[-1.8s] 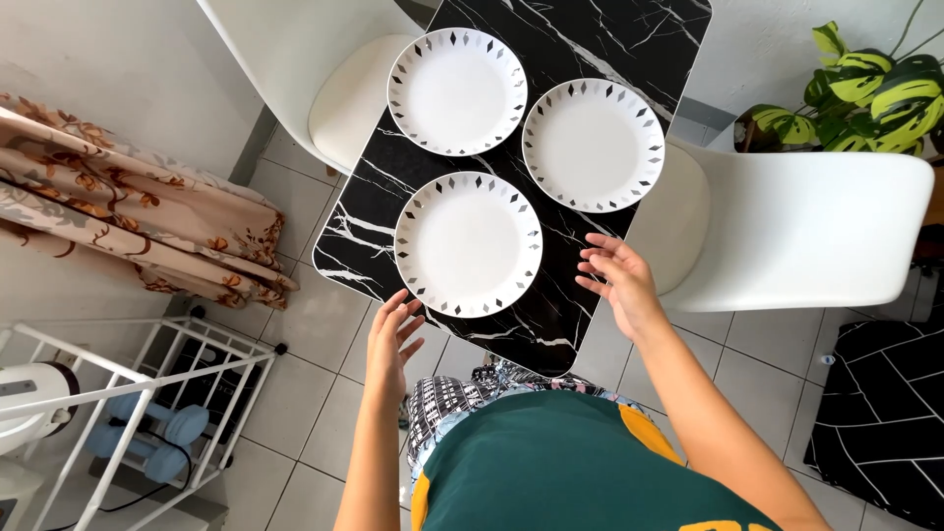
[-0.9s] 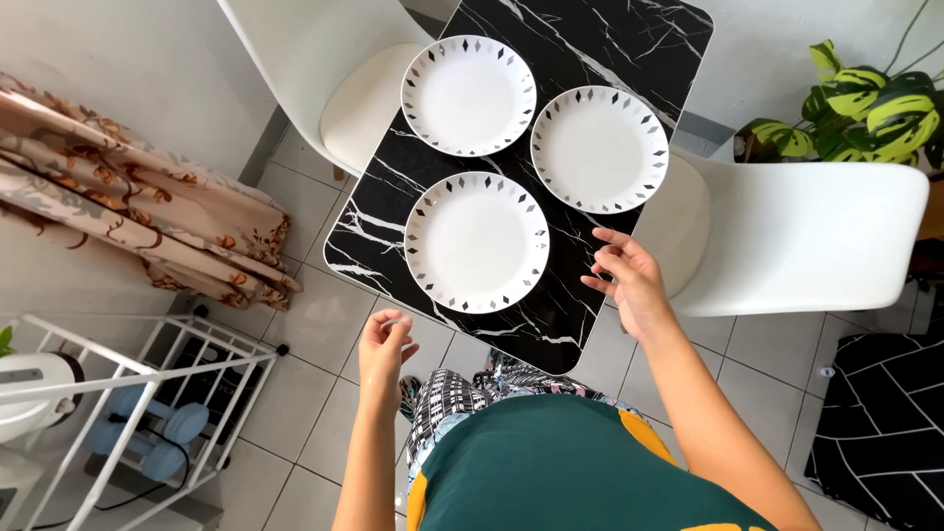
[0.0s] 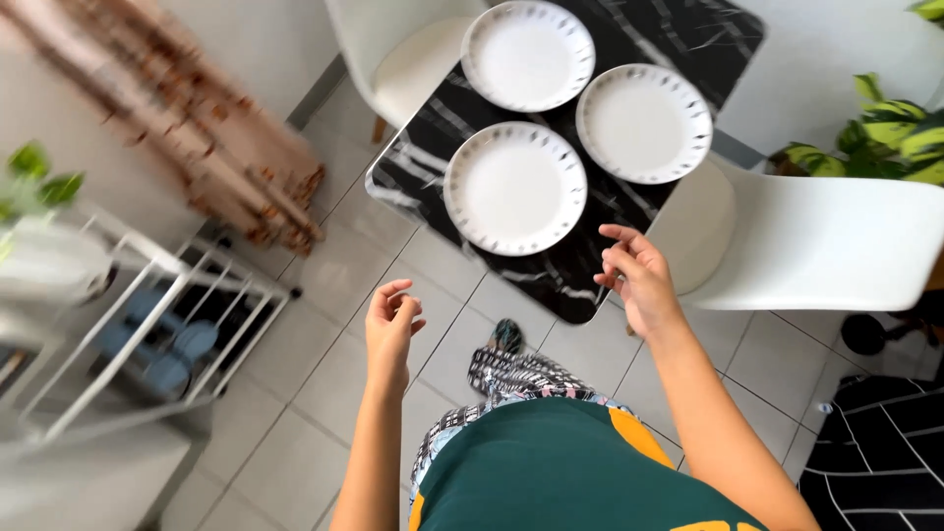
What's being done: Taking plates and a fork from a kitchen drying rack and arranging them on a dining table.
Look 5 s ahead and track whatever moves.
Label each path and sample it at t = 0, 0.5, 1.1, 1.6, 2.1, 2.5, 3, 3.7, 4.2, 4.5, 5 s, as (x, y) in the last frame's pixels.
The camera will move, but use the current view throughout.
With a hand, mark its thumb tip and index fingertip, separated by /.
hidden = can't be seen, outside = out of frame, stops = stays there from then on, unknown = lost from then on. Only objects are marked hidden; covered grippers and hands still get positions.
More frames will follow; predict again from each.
left hand: (415, 300)/(410, 285) (359, 432)/(363, 426) outside outside outside outside outside outside unknown
right hand: (607, 253)/(602, 232) (442, 220)/(423, 209) outside outside outside outside outside outside unknown

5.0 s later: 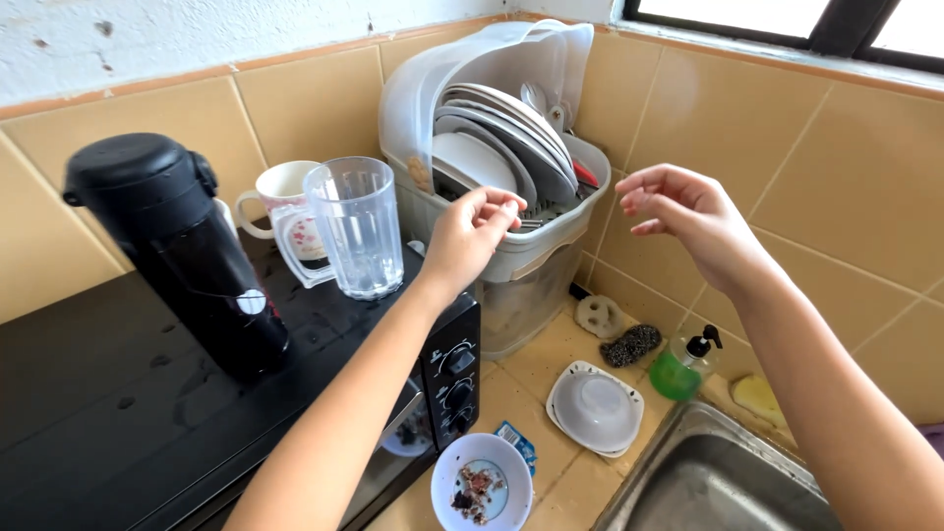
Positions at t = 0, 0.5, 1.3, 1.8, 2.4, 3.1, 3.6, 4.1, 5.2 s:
white plate with diamond-patterned rim: (513, 114) (513, 114) (513, 114) (514, 113) (530, 113) (552, 132) (611, 156) (674, 225) (768, 458)
left hand: (512, 207)/(522, 208) (501, 148)/(501, 135) (532, 146)/(538, 116) (535, 146)/(533, 114) (538, 149)/(535, 118) (543, 152)/(535, 128) (555, 148)/(550, 123) (606, 183)/(587, 175) (712, 378)/(701, 360)
right hand: (639, 198)/(624, 191) (622, 170)/(608, 165) (567, 122)/(566, 110) (551, 137)/(551, 120) (553, 140)/(573, 132) (572, 162)/(599, 142) (662, 194)/(673, 177) (745, 269)/(764, 255) outside/(918, 521)

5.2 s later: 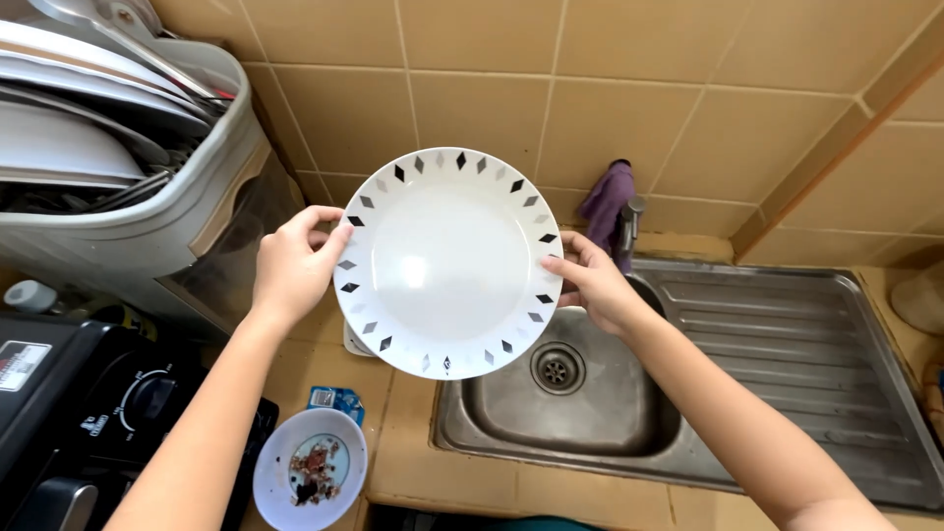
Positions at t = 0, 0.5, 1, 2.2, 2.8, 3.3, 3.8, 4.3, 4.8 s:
white plate with diamond-patterned rim: (448, 263) (483, 318) (501, 432) outside outside outside outside outside outside
left hand: (349, 230)/(342, 218) (379, 299)/(375, 278) (386, 408)/(383, 372) outside outside outside outside outside outside
right hand: (546, 259)/(542, 244) (590, 301)/(585, 276) (621, 390)/(611, 360) outside outside outside outside outside outside

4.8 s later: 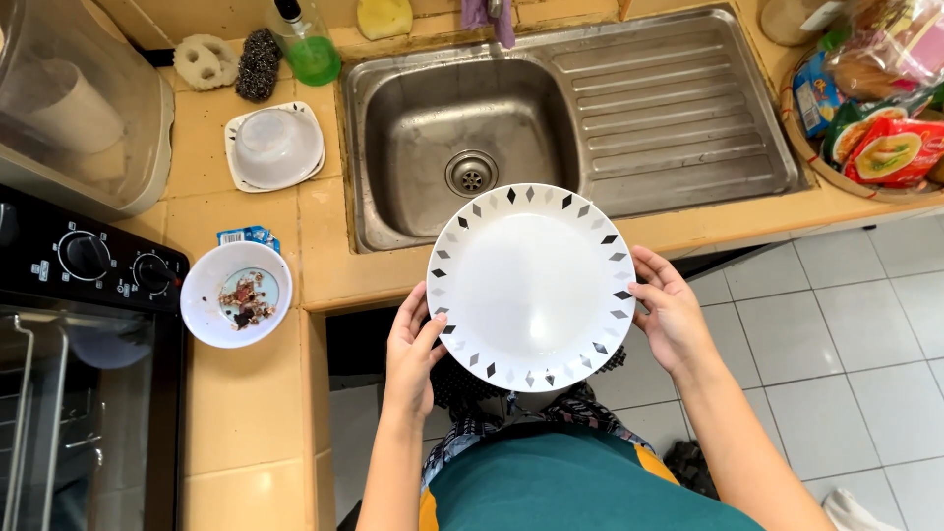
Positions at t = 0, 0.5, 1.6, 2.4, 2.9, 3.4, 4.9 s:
white plate with diamond-patterned rim: (531, 288) (550, 290) outside outside outside outside outside
left hand: (442, 317)/(429, 283) (457, 309)/(447, 278) (871, 346)/(861, 311) outside outside outside outside
right hand: (633, 287)/(633, 253) (652, 300)/(656, 266) outside outside outside outside outside

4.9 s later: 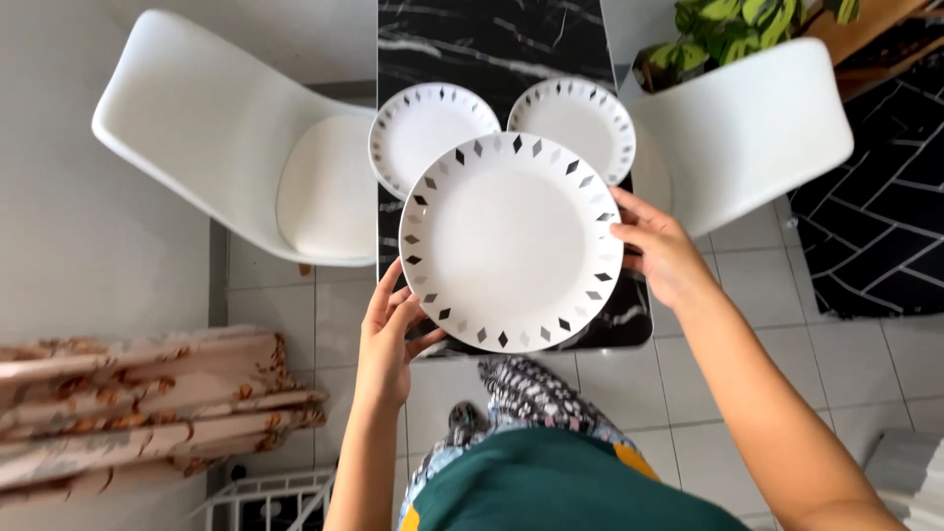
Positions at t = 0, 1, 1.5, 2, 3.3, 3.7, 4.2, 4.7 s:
white plate with diamond-patterned rim: (510, 242) (454, 121) (442, 106) (420, 114) (420, 114) hidden hidden hidden
left hand: (416, 298)/(402, 260) (409, 158)/(376, 137) (414, 144)/(390, 116) (390, 211)/(383, 189) (171, 295)/(193, 291) outside outside outside
right hand: (613, 228)/(606, 192) (527, 137)/(526, 110) (505, 131)/(506, 106) (504, 205)/(490, 200) (211, 99)/(210, 112) (23, 465)/(45, 451) outside outside

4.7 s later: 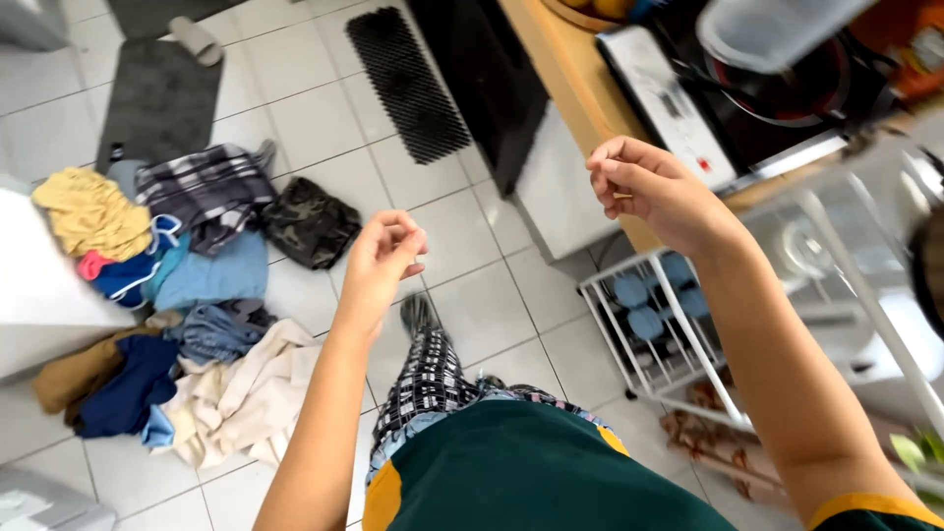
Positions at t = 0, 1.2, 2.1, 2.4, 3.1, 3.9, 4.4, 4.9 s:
left hand: (418, 234)/(412, 232) outside outside outside outside outside outside outside
right hand: (608, 162)/(600, 171) outside outside outside outside outside outside outside

